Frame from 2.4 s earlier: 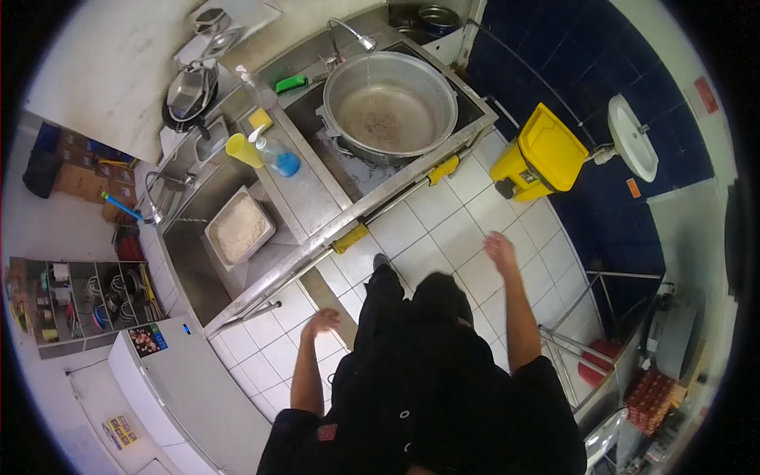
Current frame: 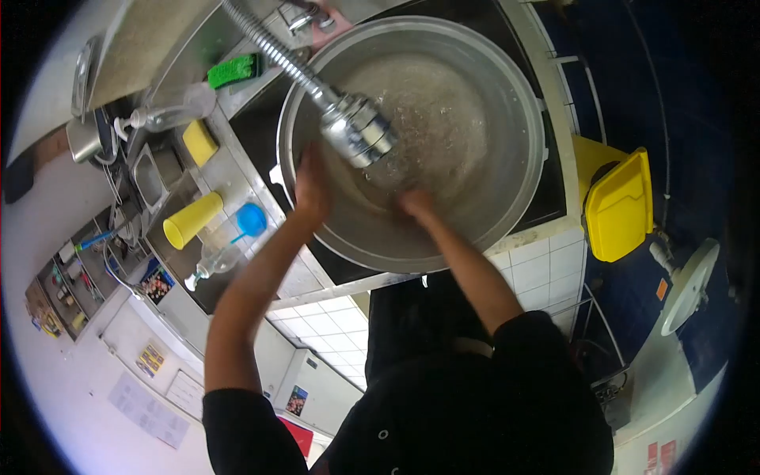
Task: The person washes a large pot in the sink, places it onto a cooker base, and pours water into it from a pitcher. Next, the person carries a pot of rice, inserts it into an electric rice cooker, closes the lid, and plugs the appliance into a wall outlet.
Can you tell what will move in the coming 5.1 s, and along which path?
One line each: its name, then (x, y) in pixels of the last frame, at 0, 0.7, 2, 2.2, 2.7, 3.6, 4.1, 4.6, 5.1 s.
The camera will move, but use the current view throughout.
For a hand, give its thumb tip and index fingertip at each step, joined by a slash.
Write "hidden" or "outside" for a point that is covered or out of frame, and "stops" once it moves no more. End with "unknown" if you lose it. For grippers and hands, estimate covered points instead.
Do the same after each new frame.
left hand: (328, 178)/(324, 153) (358, 109)/(363, 81) (484, 233)/(477, 209) (443, 255)/(435, 224) (457, 276)/(459, 252) (415, 287)/(415, 268) (330, 256)/(318, 234) (384, 265)/(367, 239) (323, 187)/(318, 167)
right hand: (396, 190)/(398, 188) (448, 138)/(446, 138) (495, 203)/(495, 203) (479, 138)/(483, 139) (476, 227)/(481, 232) (461, 173)/(469, 177) (461, 156)/(466, 155) (410, 197)/(402, 200) (341, 158)/(329, 162)

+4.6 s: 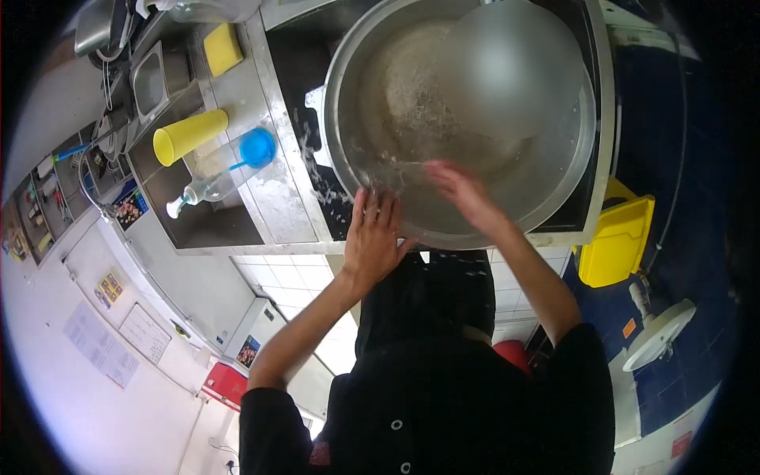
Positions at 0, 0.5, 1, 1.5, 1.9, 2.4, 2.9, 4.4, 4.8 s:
large aluminum pot: (451, 116) (451, 116) (451, 116) (451, 116) (451, 116) (451, 116) (451, 116) (457, 128) (424, 168)
left hand: (408, 231)/(395, 198) (357, 130)/(357, 106) (413, 197)/(412, 179) (302, 224)/(295, 206) (299, 258)/(294, 240) (296, 271)/(292, 257) (311, 257)/(308, 244) (401, 184)/(364, 186) (416, 354)/(317, 339)
right hand: (450, 167)/(437, 168) (382, 105)/(367, 105) (494, 85)/(500, 88) (446, 174)/(449, 170) (385, 53)/(390, 47) (388, 17)/(397, 15) (499, 77)/(502, 75) (540, 145)/(551, 150) (500, 182)/(523, 159)

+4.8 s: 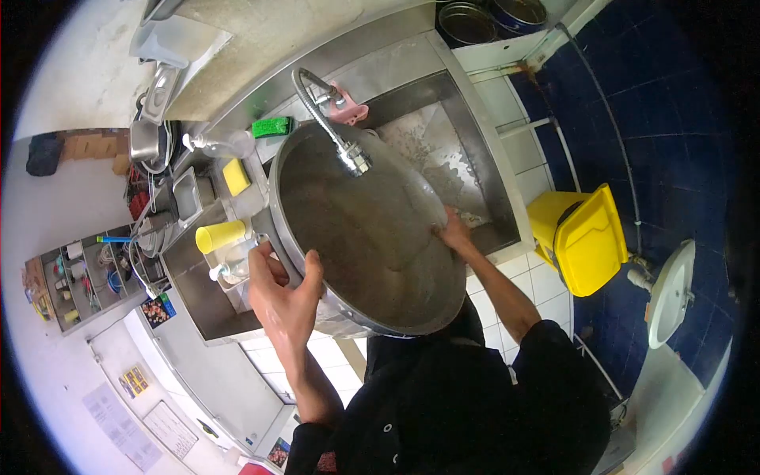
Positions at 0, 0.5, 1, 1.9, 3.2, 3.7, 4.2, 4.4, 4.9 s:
large aluminum pot: (366, 232) (344, 273) (348, 277) (337, 286) (529, 466) outside hidden outside outside
left hand: (311, 257)/(278, 252) (351, 253)/(294, 255) (400, 256)/(314, 243) (361, 379)/(304, 374) outside unknown
right hand: (431, 229)/(447, 208) (395, 273)/(400, 247) (385, 278)/(386, 252) (391, 270)/(402, 240) outside/(512, 474) outside unknown

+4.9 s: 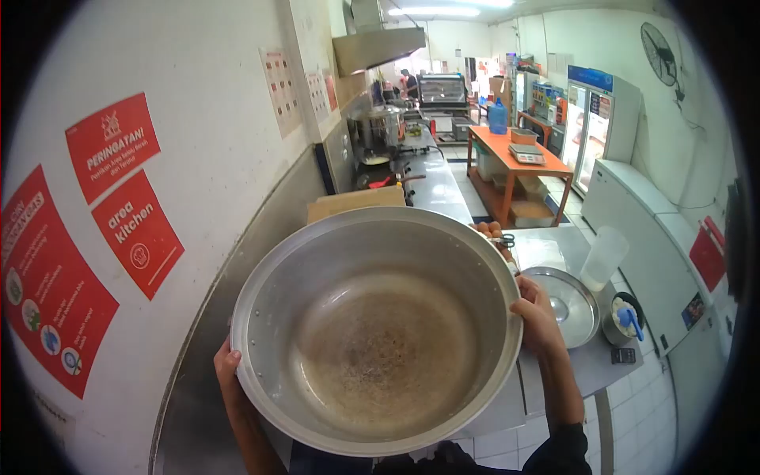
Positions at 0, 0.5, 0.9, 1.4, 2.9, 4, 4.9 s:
large aluminum pot: (376, 332) (386, 342) (385, 354) (386, 358) (385, 359) (375, 360) (384, 351)
left hand: (236, 353)/(251, 328) (265, 349)/(275, 328) (274, 353)/(283, 334) (278, 350)/(290, 336) (279, 358)/(286, 344) (282, 360)/(272, 350) outside
right hand: (511, 307)/(507, 294) (500, 336)/(496, 320) (490, 352)/(488, 336) (488, 360)/(489, 344) (483, 359)/(489, 353) (548, 351)/(548, 348) (617, 237)/(620, 232)

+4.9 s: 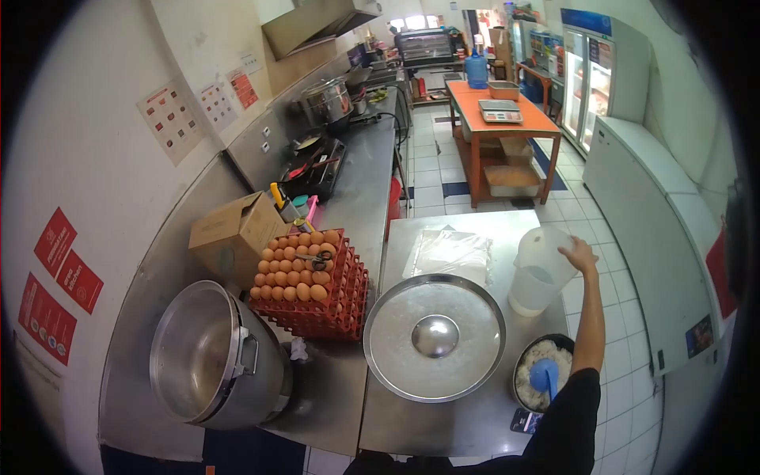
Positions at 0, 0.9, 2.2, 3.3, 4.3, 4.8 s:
translucent plastic pitcher: (541, 271) (470, 253) (164, 372) (161, 361) (190, 379) (201, 385)
left hand: (220, 459)/(222, 456) outside outside outside unknown
right hand: (560, 249)/(574, 237) (564, 149)/(561, 132) (124, 322)/(132, 310) (127, 325)/(132, 307) unknown

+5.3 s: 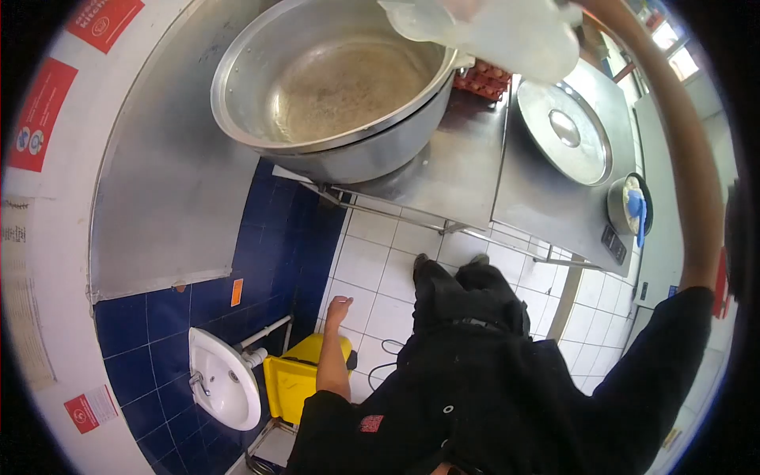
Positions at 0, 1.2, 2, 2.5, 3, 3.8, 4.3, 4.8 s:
translucent plastic pitcher: (499, 33) (646, 347) (654, 135) (640, 132) stops
blue plastic rice scoop: (638, 211) (638, 211) (638, 211) (638, 211) (638, 211) (658, 194) (583, 158) (611, 160)
left hand: (351, 298)/(345, 299) (647, 342)/(647, 326) (665, 155)/(656, 136) (676, 157)/(658, 154) (627, 197)/(619, 198) (660, 205)/(656, 206) (583, 154)/(578, 158) (619, 176)/(610, 178)
right hand: outside (644, 382)/(650, 381) (615, 369)/(613, 370) (676, 291)/(674, 291) (640, 197)/(640, 188) (658, 198)/(655, 199) (661, 202)/(656, 202) (659, 189)/(655, 189)

